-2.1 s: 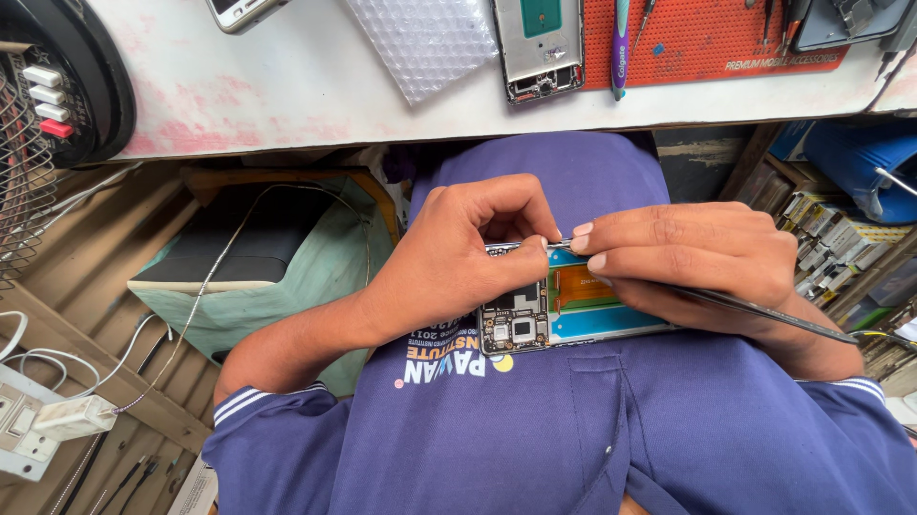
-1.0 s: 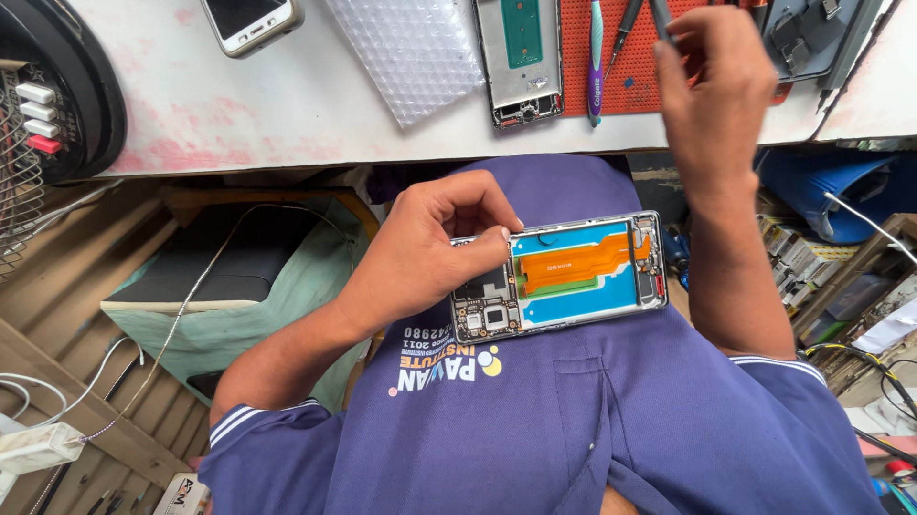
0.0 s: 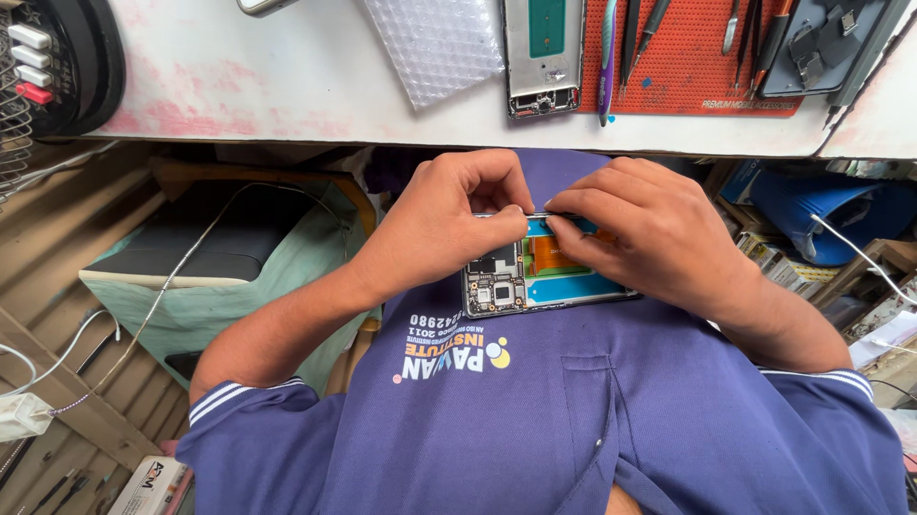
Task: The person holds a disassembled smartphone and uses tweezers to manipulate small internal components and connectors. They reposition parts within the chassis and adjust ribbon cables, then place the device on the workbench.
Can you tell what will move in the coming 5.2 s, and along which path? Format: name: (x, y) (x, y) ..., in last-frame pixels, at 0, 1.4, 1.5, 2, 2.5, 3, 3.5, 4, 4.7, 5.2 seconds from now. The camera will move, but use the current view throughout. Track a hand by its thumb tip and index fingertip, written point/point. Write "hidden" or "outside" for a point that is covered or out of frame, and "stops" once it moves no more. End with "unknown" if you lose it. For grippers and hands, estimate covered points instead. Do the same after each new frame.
open smartphone chassis with blue lining and orange ribbon cable: (552, 262) (555, 264) (555, 263) (556, 266) (557, 271) (560, 269) (556, 263) (553, 262) (543, 245) (508, 172)
left hand: (519, 219)/(519, 216) (530, 220)/(522, 221) (528, 222)/(523, 220) (529, 223)/(521, 223) (534, 228)/(526, 227) (543, 227)/(528, 221) (530, 218)/(522, 218) (520, 209)/(519, 214) (495, 165)/(515, 181) (470, 120)/(484, 59)
right hand: (558, 227)/(558, 207) (547, 232)/(554, 209) (546, 231)/(557, 211) (547, 232)/(557, 213) (548, 229)/(562, 217) (550, 228)/(573, 219) (549, 225)/(561, 208) (595, 232)/(583, 205) (625, 207)/(600, 191) (599, 192)/(587, 158)

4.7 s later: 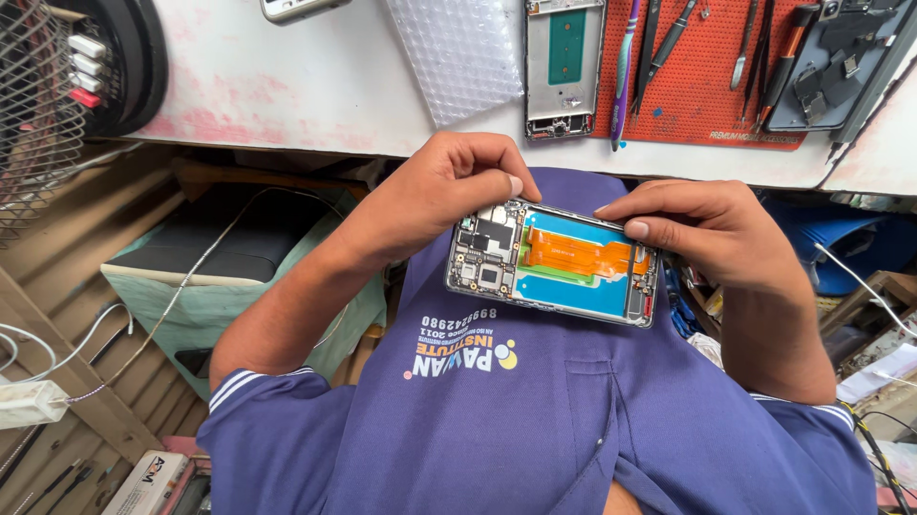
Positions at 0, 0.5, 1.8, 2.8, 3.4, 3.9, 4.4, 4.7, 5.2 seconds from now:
open smartphone chassis with blue lining and orange ribbon cable: (553, 262) (526, 192) outside (450, 12) (468, 21) stops
square black camera module with round lens: hidden hidden hidden hidden hidden hidden (852, 15) (840, 18) (823, 43)
left hand: (515, 187)/(532, 202) (496, 147)/(511, 94) (435, 28)/outside (428, 18)/outside (411, 41)/outside (413, 72)/(385, 32) (423, 82)/(403, 48) (421, 78)/(408, 49) (446, 92)/(435, 62)
right hand: (631, 230)/(608, 214) (608, 215)/(598, 184) (528, 55)/outside (497, 91)/(494, 25) (909, 92)/outside (836, 16)/outside (841, 14)/outside (826, 15)/outside (813, 49)/(863, 32)

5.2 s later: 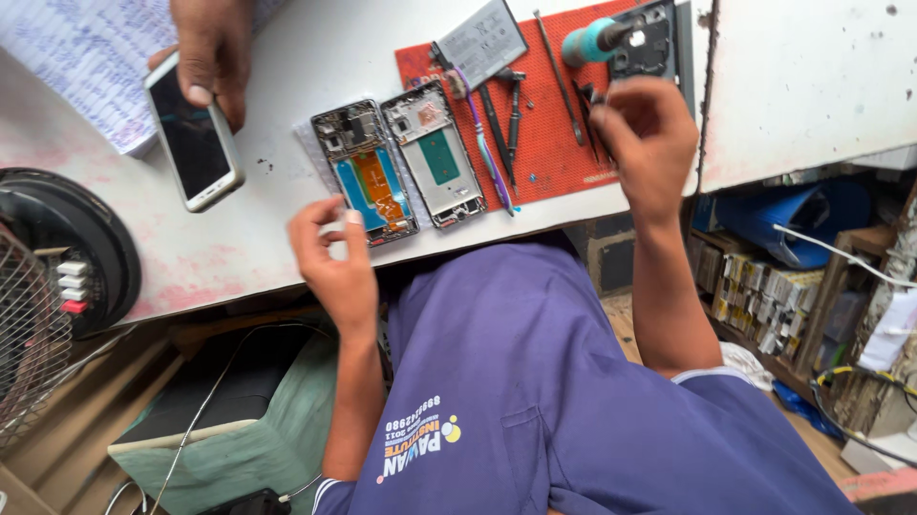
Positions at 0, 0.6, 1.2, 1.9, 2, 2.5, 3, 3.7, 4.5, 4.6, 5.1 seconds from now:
square black camera module with round lens: (595, 100) (413, 250) (344, 181) (310, 125) (310, 121) (315, 116) (316, 115) (315, 114) stops
left hand: (354, 211)/(339, 195) (405, 270)/(387, 235) (330, 180)/(320, 161) (313, 126)/(298, 103) (315, 123)/(300, 100) (320, 118)/(305, 92) (318, 118)/(307, 96) (319, 114)/(306, 94) (318, 111)/(307, 88) (319, 110)/(305, 87) (315, 111)/(300, 91)
right hand: (593, 105)/(613, 87) (442, 248)/(425, 226) (357, 193)/(333, 162) (355, 124)/(340, 96) (371, 106)/(362, 85) (390, 108)/(382, 96) (377, 109)/(367, 94) (364, 101)/(355, 88) (379, 111)/(369, 97) (380, 112)/(371, 98) (374, 125)/(357, 108)

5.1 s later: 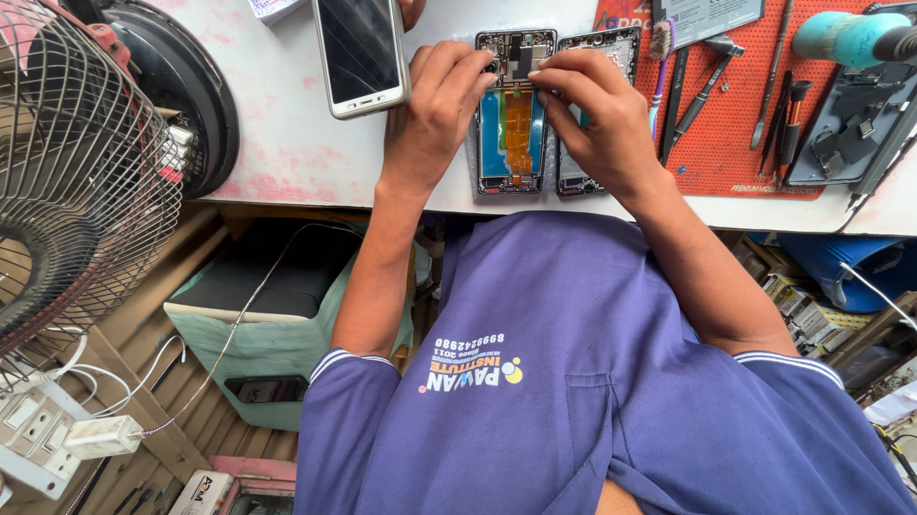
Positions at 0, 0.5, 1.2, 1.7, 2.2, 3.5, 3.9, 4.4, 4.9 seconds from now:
open smartphone chassis with blue lining and orange ribbon cable: (512, 112) (512, 112) (512, 112) (510, 110) (511, 108) (514, 105) (515, 108) (536, 136) (611, 267)
square black camera module with round lens: (491, 67) (492, 69) (494, 69) (484, 67) (482, 65) (483, 63) (488, 64) (513, 87) (596, 256)
left hand: (497, 68)/(492, 43) (498, 69)/(493, 42) (497, 71)/(500, 39) (489, 90)/(493, 60) (489, 82)/(491, 51) (492, 80)/(486, 52) (498, 51)/outside (517, 96)/(499, 46) (590, 270)/(577, 216)
right hand: (545, 96)/(538, 75) (541, 97)/(536, 77) (541, 96)/(532, 76) (514, 97)/(490, 63) (507, 93)/(485, 56) (519, 94)/(488, 57) (525, 95)/(487, 56) (567, 79)/(576, 34) (620, 259)/(645, 205)

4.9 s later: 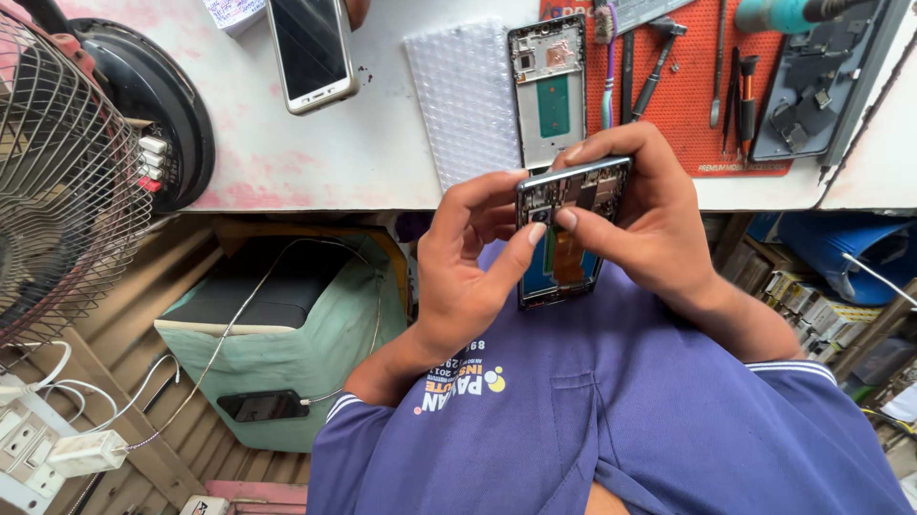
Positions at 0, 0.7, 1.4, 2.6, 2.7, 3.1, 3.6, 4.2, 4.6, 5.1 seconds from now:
open smartphone chassis with blue lining and orange ribbon cable: (565, 233) (631, 298) (638, 317) (632, 306) (630, 303) (623, 287) (620, 276) (627, 245) (621, 242) (619, 241)
left hand: (537, 231)/(516, 175) (594, 308)/(596, 278) (598, 330)/(606, 307) (594, 320)/(607, 296) (593, 319)/(607, 292) (596, 290)/(621, 264) (602, 283)/(623, 248) (624, 240)/(630, 200) (619, 237)/(618, 195) (615, 230)/(612, 188)
right hand: (565, 218)/(583, 158) (623, 308)/(664, 271) (624, 324)/(662, 299) (624, 320)/(664, 284) (622, 316)/(663, 277) (622, 289)/(651, 251) (618, 272)/(650, 234) (626, 244)/(661, 196) (618, 240)/(656, 193) (618, 237)/(648, 190)

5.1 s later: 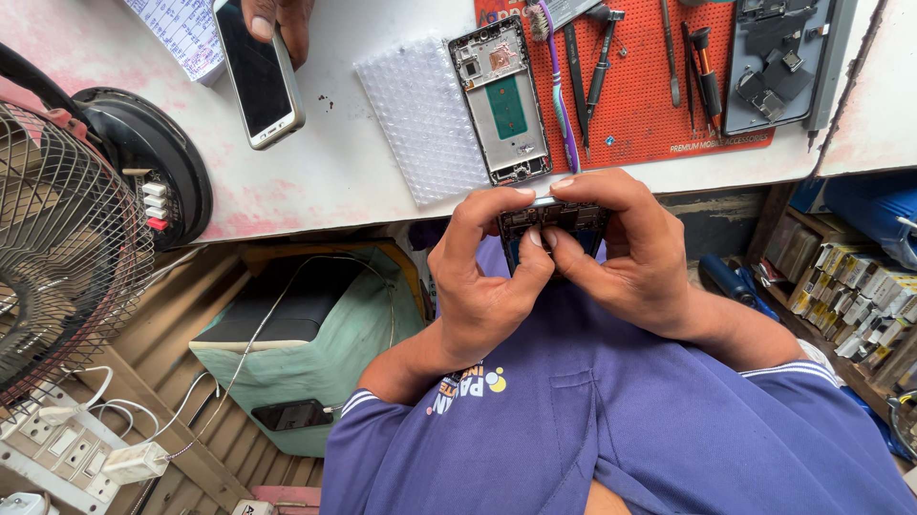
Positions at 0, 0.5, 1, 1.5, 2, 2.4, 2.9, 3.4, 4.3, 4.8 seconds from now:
open smartphone chassis with blue lining and orange ribbon cable: (552, 239) (550, 224) (524, 203) (534, 204) (565, 209) (565, 218) (565, 216) (565, 217) (571, 239) (573, 238)
square black camera module with round lens: hidden hidden (487, 174) (499, 171) (542, 175) (542, 179) hidden hidden hidden hidden
small black camera module: hidden hidden (789, 68) (789, 63) (561, 151) (542, 157) (550, 152) (548, 162) hidden hidden
left hand: (540, 230)/(522, 190) (531, 224)/(513, 176) (501, 191)/(475, 127) (504, 186)/(492, 125) (516, 166)/(538, 124) (519, 164)/(544, 127) (540, 169)/(542, 129) (536, 169)/(536, 138) (544, 225)/(548, 190) (547, 226)/(552, 193)
right hand: (552, 235)/(567, 187) (556, 221)/(566, 143) (812, 62)/(818, 43) (805, 37)/(816, 23) (582, 171)/(591, 153) (568, 164)/(557, 150) (573, 163)/(566, 146) (557, 166)/(572, 134) (573, 220)/(590, 182) (569, 223)/(587, 186)

